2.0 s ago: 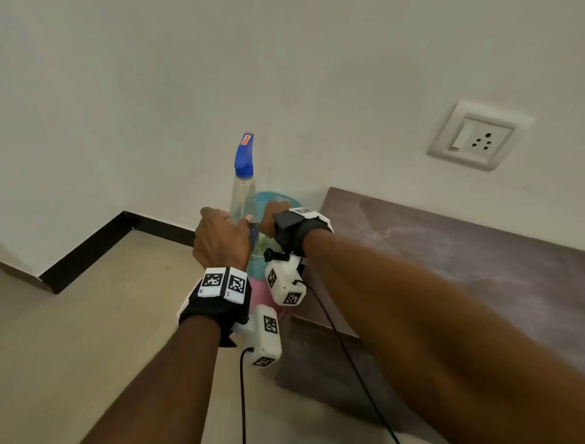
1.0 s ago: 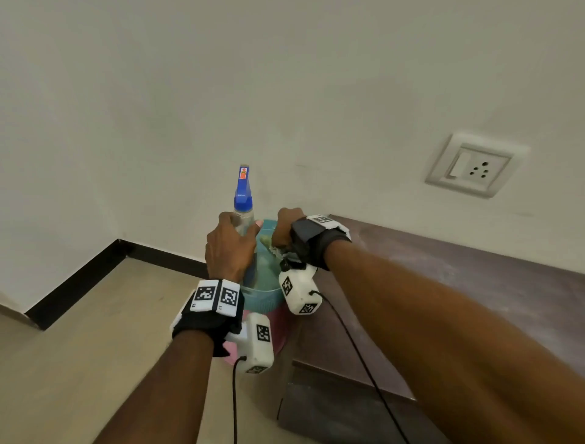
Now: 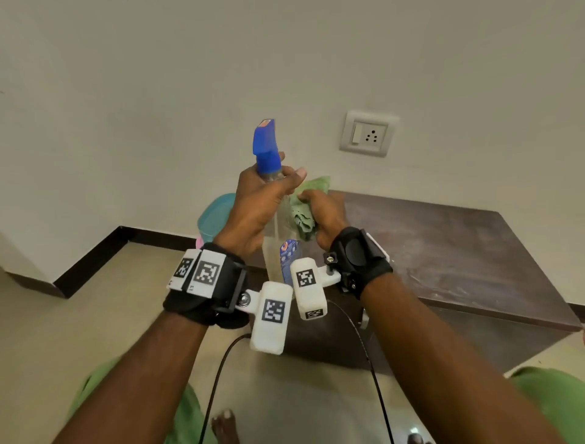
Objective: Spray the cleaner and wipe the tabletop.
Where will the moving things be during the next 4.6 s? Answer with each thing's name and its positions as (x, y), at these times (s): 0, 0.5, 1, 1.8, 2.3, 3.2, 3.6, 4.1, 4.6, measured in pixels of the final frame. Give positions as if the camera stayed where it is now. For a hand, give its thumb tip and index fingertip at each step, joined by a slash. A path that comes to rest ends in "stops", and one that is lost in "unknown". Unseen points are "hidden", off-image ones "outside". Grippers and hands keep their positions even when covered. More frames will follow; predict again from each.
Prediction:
clear spray bottle with blue nozzle: (276, 209) (274, 301) (284, 317) (301, 327) (301, 328) (243, 335) (233, 329) (243, 325) (237, 316)
green rag: (307, 203) (317, 233) (330, 224) (351, 232) (358, 236) (275, 250) (284, 253) (316, 268) (279, 254)
left hand: (301, 170)/(285, 158) (287, 256)/(290, 244) (322, 261)/(308, 268) (347, 277)/(333, 286) (347, 276)/(323, 292) (256, 264)/(260, 283) (242, 255)/(249, 279) (249, 253)/(258, 273) (248, 242)/(256, 269)
right hand: (296, 196)/(298, 199) (319, 224)/(316, 221) (336, 220)/(334, 216) (356, 232)/(357, 223) (359, 231)/(364, 221) (261, 271)/(256, 245) (261, 261)/(269, 239) (302, 283)/(301, 259) (261, 275)/(255, 253)

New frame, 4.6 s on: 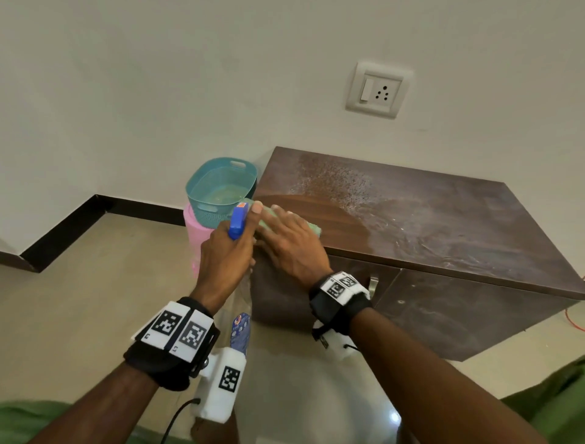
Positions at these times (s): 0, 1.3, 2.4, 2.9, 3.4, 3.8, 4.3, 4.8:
clear spray bottle with blue nozzle: (239, 286) (214, 252) (231, 212) (240, 212) (247, 211) (257, 218) (265, 218) (265, 226)
green rag: (282, 221) (239, 225) (267, 150) (281, 156) (281, 156) (296, 157) (326, 161) (334, 170)
left hand: (252, 201)/(259, 233) (220, 171)/(235, 211) (266, 139)/(258, 182) (276, 148)/(270, 176) (280, 145)/(270, 177) (290, 147)/(280, 182) (301, 149)/(290, 183) (306, 152)/(293, 191)
right hand: (261, 243)/(254, 219) (235, 212)/(241, 217) (263, 165)/(265, 152) (260, 163)/(265, 154) (272, 167)/(279, 148) (280, 166)/(284, 151) (310, 170)/(320, 154) (321, 183)/(329, 168)

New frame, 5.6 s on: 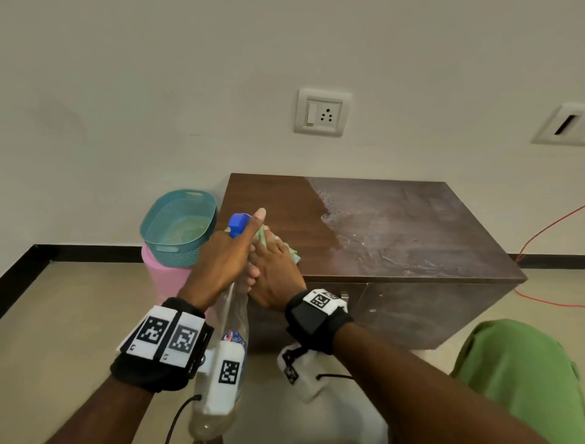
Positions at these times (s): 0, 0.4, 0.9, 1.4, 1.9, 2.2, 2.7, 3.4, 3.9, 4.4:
clear spray bottle with blue nozzle: (232, 304) (252, 315) (282, 339) (322, 343) (357, 340) (394, 349) (405, 345) (424, 335) (412, 330) (387, 318)
green rag: (276, 245) (295, 254) (325, 263) (389, 258) (385, 256) (402, 253) (466, 254) (436, 246) (429, 240) (378, 229)
left hand: (265, 208)/(262, 252) (281, 225)/(276, 263) (305, 246)/(301, 279) (364, 263)/(350, 290) (407, 266)/(385, 287) (453, 279)/(425, 302) (457, 268)/(430, 295) (488, 262)/(447, 288) (460, 262)/(440, 285) (421, 249)/(415, 273)
right hand: (242, 275)/(237, 243) (274, 280)/(274, 253) (333, 287)/(330, 259) (388, 285)/(389, 258) (392, 283)/(383, 256) (405, 280)/(400, 257) (462, 267)/(455, 248) (432, 275)/(426, 256) (427, 269)/(420, 248) (376, 268)/(369, 246)

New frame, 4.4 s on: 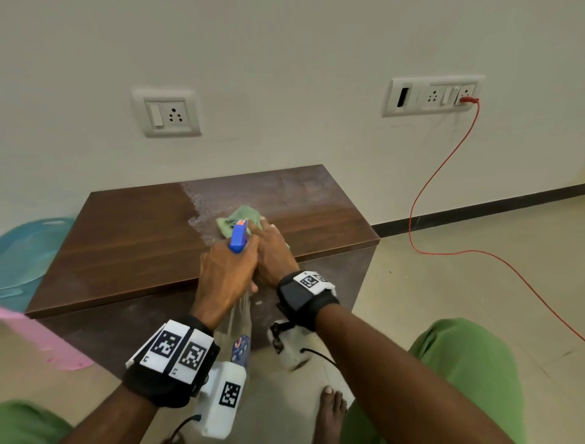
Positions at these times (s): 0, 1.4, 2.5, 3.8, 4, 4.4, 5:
clear spray bottle with blue nozzle: (237, 309) (173, 294) (174, 248) (111, 179) stops
green rag: (241, 222) (245, 204) (222, 212) (191, 206) (249, 191) (301, 193) (302, 184)
left hand: (254, 233)/(257, 258) (181, 210)/(187, 226) (174, 172)/(184, 201) (113, 121)/(32, 122) (211, 166)/(208, 168) (273, 223)/(248, 203) (249, 256)/(214, 229)
right hand: (244, 261)/(239, 240) (246, 226)/(247, 209) (205, 230)/(209, 226) (192, 224)/(184, 209) (244, 211)/(244, 195) (308, 214)/(303, 194) (298, 204)/(300, 187)

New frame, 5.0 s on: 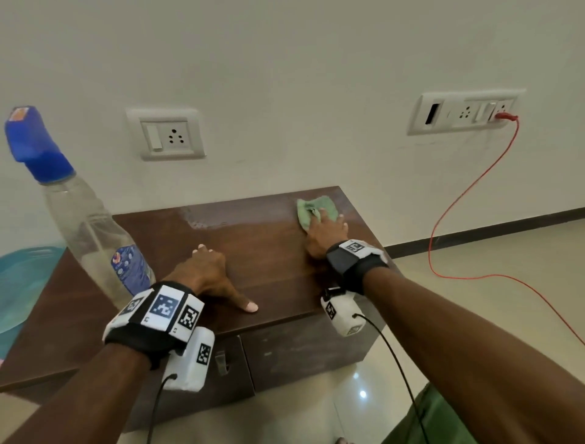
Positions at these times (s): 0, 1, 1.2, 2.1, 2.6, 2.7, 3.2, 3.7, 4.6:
green rag: (316, 211) (183, 207) (183, 208) (308, 188) (343, 187) (352, 198) (341, 189) (317, 252) (297, 218)
left hand: (256, 307)/(217, 266) (223, 258)/(211, 245) (229, 267)/(212, 257) (267, 263)/(253, 221) (267, 258)/(265, 213) (269, 257)/(269, 212) (311, 280)/(302, 216) (326, 308)/(295, 238) (318, 315)/(288, 275)
right hand: (312, 235)/(314, 214) (189, 221)/(183, 208) (191, 227)/(183, 212) (304, 213)/(304, 192) (336, 208)/(338, 195) (348, 208)/(352, 205) (335, 208)/(333, 193) (309, 286)/(301, 253) (308, 237)/(296, 222)

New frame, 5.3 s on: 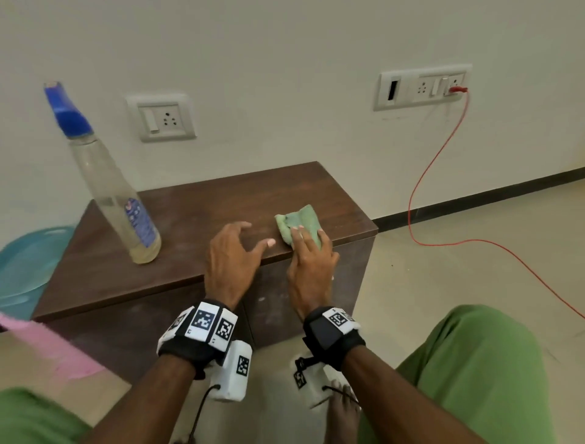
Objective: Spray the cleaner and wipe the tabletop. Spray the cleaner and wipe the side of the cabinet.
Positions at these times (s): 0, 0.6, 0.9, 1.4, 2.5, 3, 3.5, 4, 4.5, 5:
clear spray bottle with blue nozzle: (106, 181) (106, 181) (123, 178) (172, 308) (279, 361) (261, 360) (261, 344) (279, 339) (290, 327) (297, 324)
green rag: (300, 227) (218, 247) (190, 227) (226, 250) (353, 271) (294, 277) (285, 271) (363, 239) (377, 245) (375, 240)
left hand: (274, 243)/(253, 224) (122, 146)/(42, 160) (126, 127)/(84, 121) (201, 241)/(185, 240) (318, 335)/(297, 341) (290, 333)/(286, 330) (282, 313)/(274, 313) (303, 313)/(296, 309) (316, 303)/(316, 292) (326, 301)/(318, 299)
right hand: (297, 255)/(291, 233) (229, 277)/(219, 250) (205, 252)/(194, 228) (234, 264)/(236, 239) (348, 273)/(359, 269) (277, 297)/(284, 271) (271, 290)/(271, 263) (347, 250)/(363, 241) (369, 257)/(373, 250) (376, 250)/(372, 242)

